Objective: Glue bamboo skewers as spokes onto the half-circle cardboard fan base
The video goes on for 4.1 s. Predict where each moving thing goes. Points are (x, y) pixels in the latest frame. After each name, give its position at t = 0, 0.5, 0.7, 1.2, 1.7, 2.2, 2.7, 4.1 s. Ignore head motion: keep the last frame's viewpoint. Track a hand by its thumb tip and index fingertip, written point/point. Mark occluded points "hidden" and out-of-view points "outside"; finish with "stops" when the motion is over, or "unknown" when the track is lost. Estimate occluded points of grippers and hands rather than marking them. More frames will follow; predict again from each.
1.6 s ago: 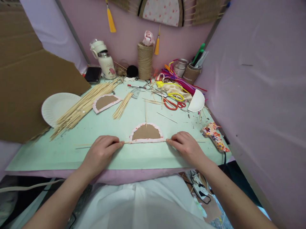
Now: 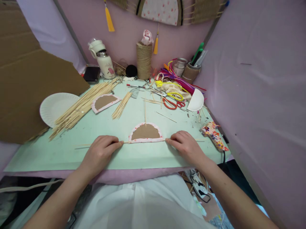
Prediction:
half-circle cardboard fan base with skewer spokes: (145, 134) (145, 133) (145, 133) (145, 133) (145, 133) (143, 133) (134, 128) (133, 127)
left hand: (117, 144)/(122, 144) (117, 145)/(122, 145) (116, 145)/(122, 144) (115, 145)/(122, 142) (115, 145)/(121, 143) (112, 144)/(118, 142) (102, 138)/(109, 137) (104, 137)/(110, 136)
right hand: (172, 142)/(166, 141) (172, 142)/(166, 141) (172, 142)/(166, 141) (174, 141)/(167, 140) (174, 140)/(166, 139) (171, 140)/(164, 139) (160, 134)/(155, 134) (160, 133)/(152, 133)

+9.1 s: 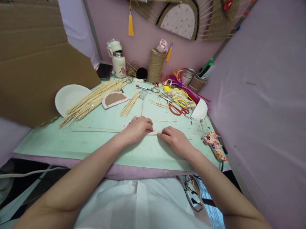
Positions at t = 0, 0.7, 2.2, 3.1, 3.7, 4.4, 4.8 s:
left hand: (151, 129)/(152, 133) (151, 129)/(152, 133) (139, 123)/(142, 125) (149, 131)/(152, 133) (145, 134)/(150, 136) (145, 138)/(150, 136) (113, 130)/(115, 128)
right hand: (163, 137)/(158, 135) (163, 137)/(158, 135) (210, 141)/(210, 134) (173, 139)/(169, 132) (164, 136)/(158, 134) stops

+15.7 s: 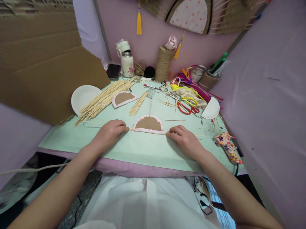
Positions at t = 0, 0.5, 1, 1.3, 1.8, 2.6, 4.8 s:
floral-patterned hot glue gun: (228, 147) (228, 147) (228, 147) (228, 147) (228, 147) (228, 147) (246, 133)
left hand: (122, 128)/(128, 131) (121, 128)/(128, 131) (123, 129)/(128, 128) (124, 129)/(128, 127) (123, 130)/(127, 128) (150, 138)/(154, 137) unknown
right hand: (176, 135)/(166, 135) (176, 136)/(167, 134) (175, 135)/(168, 132) (175, 135)/(168, 131) (187, 139)/(181, 133) (189, 139)/(183, 132) (238, 135)/(233, 133)

